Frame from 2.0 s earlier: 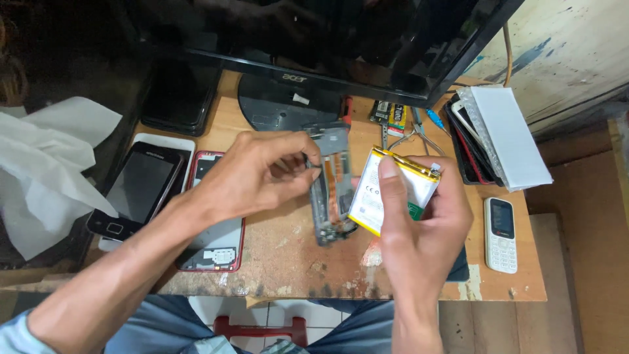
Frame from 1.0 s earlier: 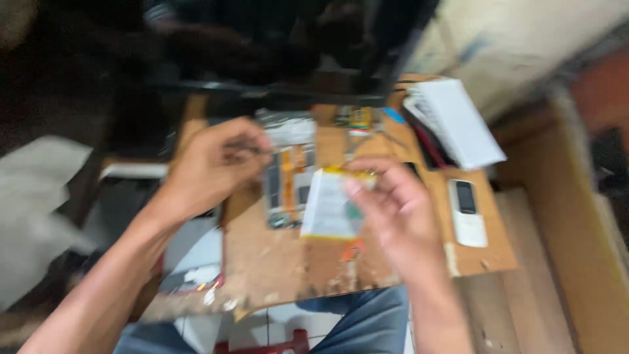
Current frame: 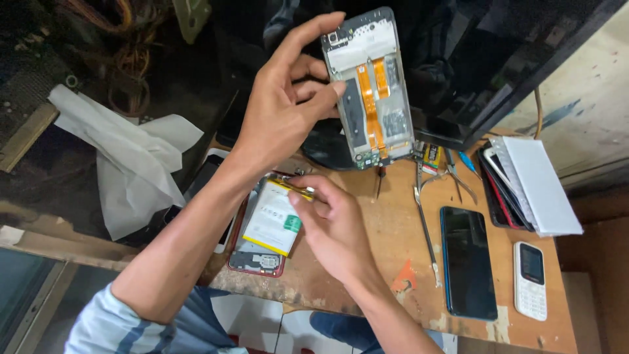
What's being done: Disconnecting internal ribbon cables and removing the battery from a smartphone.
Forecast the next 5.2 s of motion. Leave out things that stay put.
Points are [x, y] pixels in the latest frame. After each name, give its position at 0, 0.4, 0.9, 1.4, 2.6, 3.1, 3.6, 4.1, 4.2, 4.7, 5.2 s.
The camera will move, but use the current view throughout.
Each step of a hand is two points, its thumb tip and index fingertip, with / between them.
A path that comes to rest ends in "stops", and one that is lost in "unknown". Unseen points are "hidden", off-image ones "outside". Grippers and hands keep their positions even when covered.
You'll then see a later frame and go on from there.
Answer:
white and yellow phone battery: [275, 218] [273, 186] [272, 186] [268, 173] stops
opened smartphone with orange ribbon cables: [370, 90] [364, 86] [372, 110] [385, 136] [386, 193] [387, 194] [384, 197] [383, 200] [379, 195] [336, 128] [350, 230]
left hand: [340, 94]/[335, 20] [331, 86]/[322, 10] [344, 106]/[345, 36] [360, 127]/[373, 69] [382, 181]/[403, 138] [383, 181]/[406, 145] [383, 180]/[405, 141] [385, 182]/[401, 143] [377, 173]/[392, 144] [324, 85]/[324, 61] [355, 196]/[361, 181]
right hand: [293, 204]/[289, 187] [286, 160]/[281, 158] [293, 163]/[289, 159] [284, 220]/[279, 195] [403, 202]/[420, 171] [402, 202]/[419, 175] [405, 202]/[419, 173] [402, 207]/[420, 175] [408, 198]/[418, 166] [426, 196]/[422, 187] [417, 191]/[421, 192]

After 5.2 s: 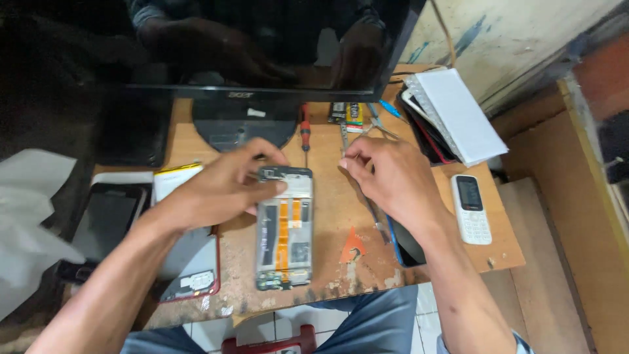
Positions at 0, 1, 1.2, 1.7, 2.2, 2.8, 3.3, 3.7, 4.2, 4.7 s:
opened smartphone with orange ribbon cables: [285, 228] [291, 250] [295, 248] [294, 248] [289, 249] [288, 246] stops
copper-colored precision screwdriver: hidden [211, 200] [209, 200] [203, 173] [309, 159] [309, 160] [305, 175] [306, 169] stops
left hand: [279, 190]/[285, 170] [299, 211]/[287, 201] [301, 217]/[289, 196] [291, 214]/[289, 191] [289, 221]/[292, 190] [285, 218]/[295, 191] [290, 211]/[291, 191] [296, 194]/[301, 201] [296, 202]/[298, 198] [298, 202]/[300, 197]
right hand: [347, 164]/[352, 163] [217, 185]/[210, 178] [208, 188]/[212, 176] [226, 161]/[211, 158] [304, 174]/[301, 173] [304, 179]/[296, 166] [304, 190]/[296, 179] [303, 183]/[292, 180] [297, 177]/[301, 158] [296, 176]/[295, 140]

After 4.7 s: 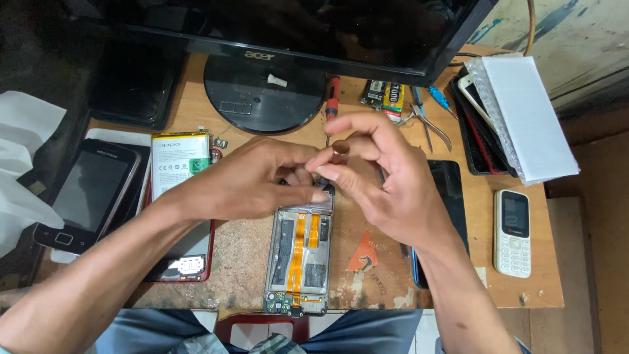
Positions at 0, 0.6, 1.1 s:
right hand: [324, 173]/[329, 128] [319, 195]/[320, 160] [320, 181]/[319, 164]

